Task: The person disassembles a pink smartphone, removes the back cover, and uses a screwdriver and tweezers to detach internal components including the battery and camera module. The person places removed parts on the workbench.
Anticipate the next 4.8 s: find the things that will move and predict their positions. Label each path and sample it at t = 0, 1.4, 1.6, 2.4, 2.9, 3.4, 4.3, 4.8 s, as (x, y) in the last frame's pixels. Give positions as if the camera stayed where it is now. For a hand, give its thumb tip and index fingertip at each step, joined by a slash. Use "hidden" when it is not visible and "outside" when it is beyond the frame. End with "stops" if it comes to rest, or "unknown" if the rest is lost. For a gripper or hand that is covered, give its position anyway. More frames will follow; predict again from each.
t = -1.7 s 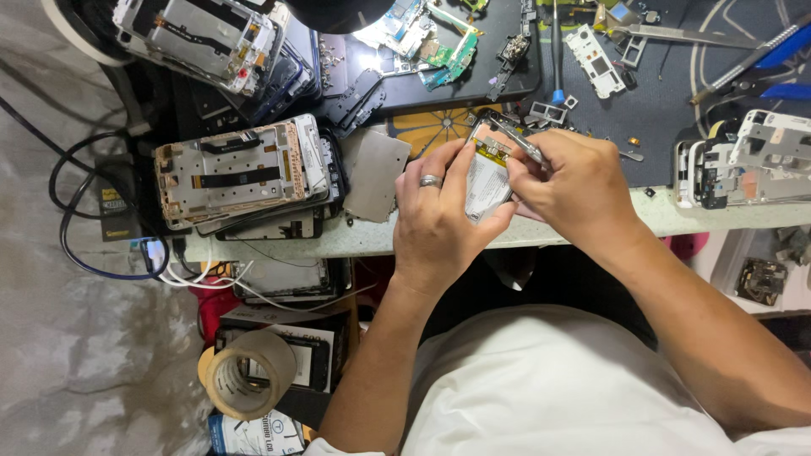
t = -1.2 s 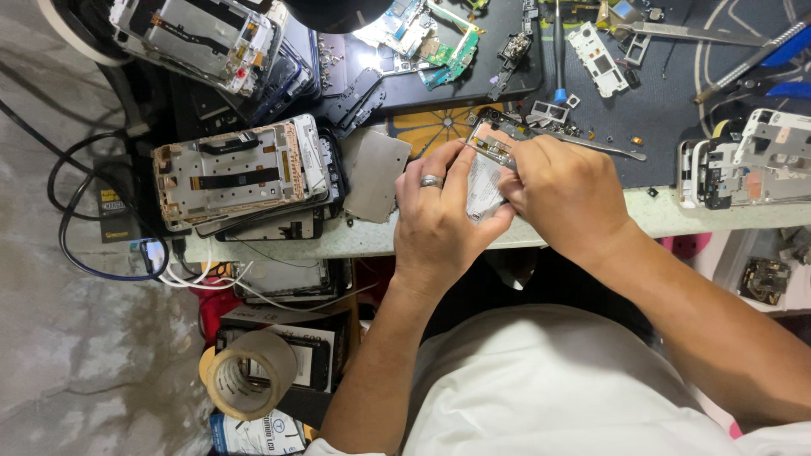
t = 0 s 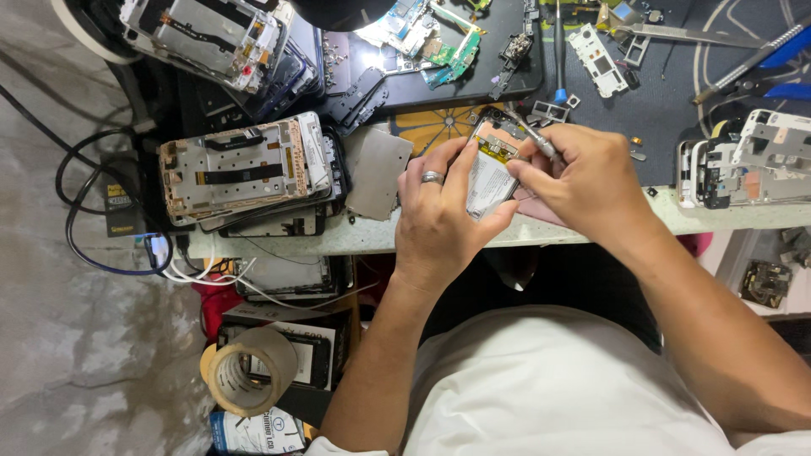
silver precision screwdriver with red cap: (545, 146) (554, 160) (536, 163) (532, 164) (604, 148) (567, 135) (557, 132) (560, 133)
right hand: (518, 167)/(531, 158) (534, 170)/(530, 160) (520, 176)/(520, 158) (504, 176)/(516, 160) (578, 159)/(576, 137) (543, 150)/(550, 126) (535, 146)/(545, 124) (537, 144)/(548, 126)

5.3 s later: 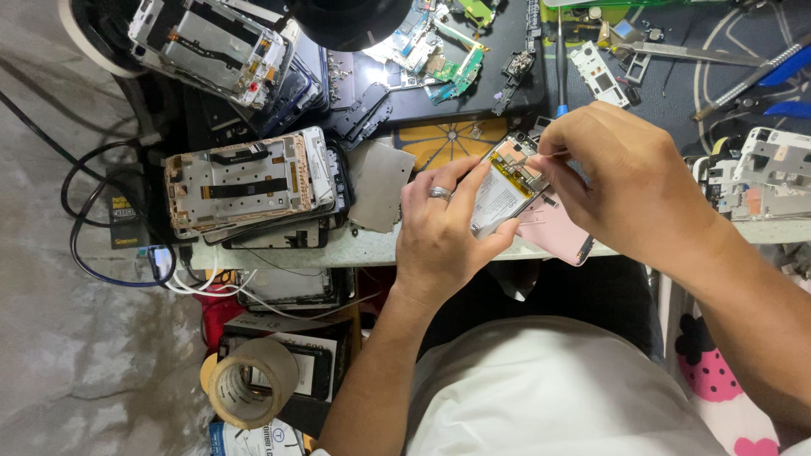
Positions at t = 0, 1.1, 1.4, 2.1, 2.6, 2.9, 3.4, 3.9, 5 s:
silver precision screwdriver with red cap: (561, 155) hidden hidden (585, 136) (645, 181) (628, 180) (623, 189) hidden (580, 175)
right hand: (539, 163)/(553, 148) (535, 165)/(543, 152) (538, 164)/(543, 150) (555, 145)/(563, 132) (628, 174)/(660, 175) (609, 178)/(631, 176) (604, 186)/(626, 184) (577, 189)/(580, 174) (577, 191)/(592, 160)

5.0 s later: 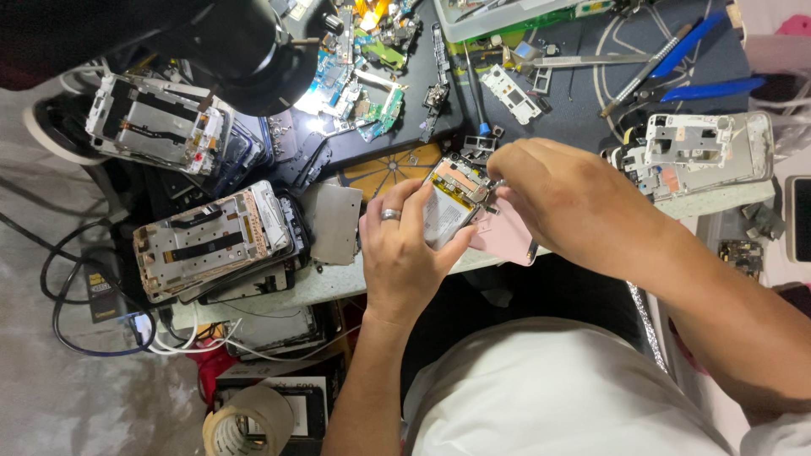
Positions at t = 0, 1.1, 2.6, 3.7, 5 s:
silver precision screwdriver with red cap: (498, 185) (514, 162) (511, 214) (543, 183) (464, 155)
left hand: (467, 232)/(428, 186) (474, 211)/(462, 176) (460, 200)/(457, 205) (470, 220)/(447, 188) (467, 223)/(447, 193)
right hand: (501, 199)/(503, 171) (498, 182)/(504, 153) (541, 227)/(557, 225) (531, 188)/(547, 178) (462, 171)/(472, 151)

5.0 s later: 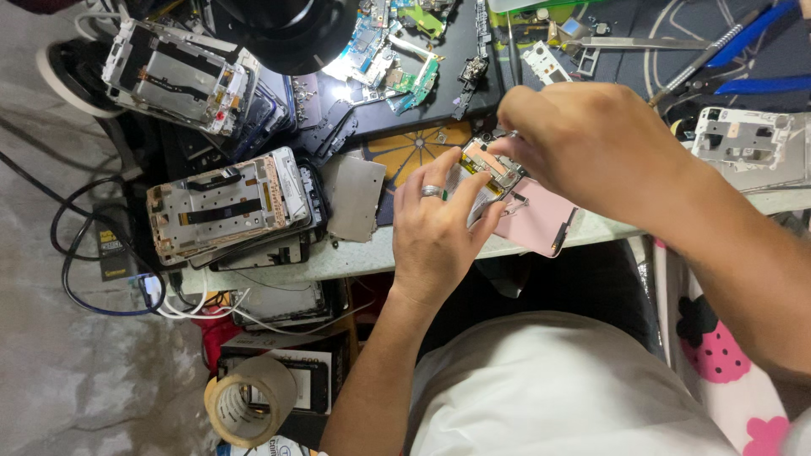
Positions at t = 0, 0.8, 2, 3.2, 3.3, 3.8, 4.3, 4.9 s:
silver precision screwdriver with red cap: (509, 136) (511, 142) (582, 151) (553, 149) (551, 149) stops
right hand: (505, 153)/(520, 132) (505, 155)/(507, 138) (556, 165)/(566, 145) (541, 166)/(546, 144) (540, 168)/(551, 137) (538, 174)/(558, 140) (541, 164)/(554, 136) (540, 166)/(546, 138)

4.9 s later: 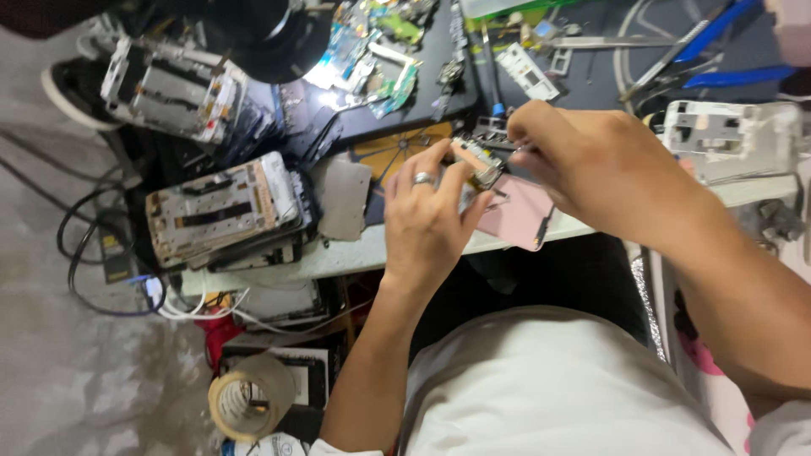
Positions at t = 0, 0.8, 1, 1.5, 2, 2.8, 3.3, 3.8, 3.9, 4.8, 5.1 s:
silver precision screwdriver with red cap: (523, 147) (556, 155) (553, 155) (581, 150) (588, 163) (576, 179) (565, 168) (561, 157) (555, 156) (480, 144) (467, 140)
left hand: (486, 196)/(467, 167) (499, 183)/(482, 161) (501, 182)/(483, 156) (505, 176)/(490, 148) (501, 192)/(493, 185) (478, 196)/(461, 144) (474, 223)/(471, 182) (488, 219)/(478, 182) stops
right hand: (520, 163)/(522, 135) (537, 164)/(552, 140) (536, 166)/(551, 141) (559, 155)/(589, 138) (561, 171)/(591, 148) (555, 188)/(578, 165) (551, 171)/(575, 155) (538, 161)/(566, 145) (531, 163)/(556, 142) (482, 154)/(488, 132) (474, 153)/(475, 130)

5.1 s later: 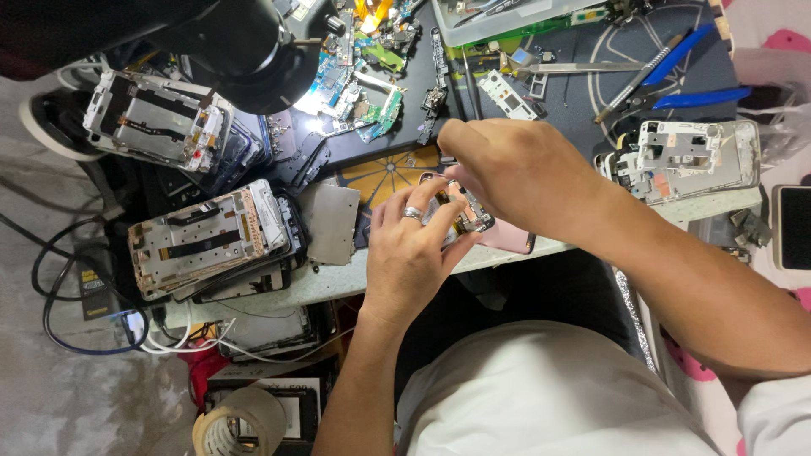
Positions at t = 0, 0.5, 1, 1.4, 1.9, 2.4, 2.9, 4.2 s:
silver precision screwdriver with red cap: (450, 161) (503, 155) (472, 163) (463, 158) hidden hidden hidden hidden
right hand: (457, 173)/(457, 151) (488, 169)/(495, 148) (473, 169)/(472, 150) (463, 171)/(469, 153) (470, 171)/(483, 160) (475, 173)/(486, 163) (471, 176)/(475, 160) (481, 174)/(481, 160)

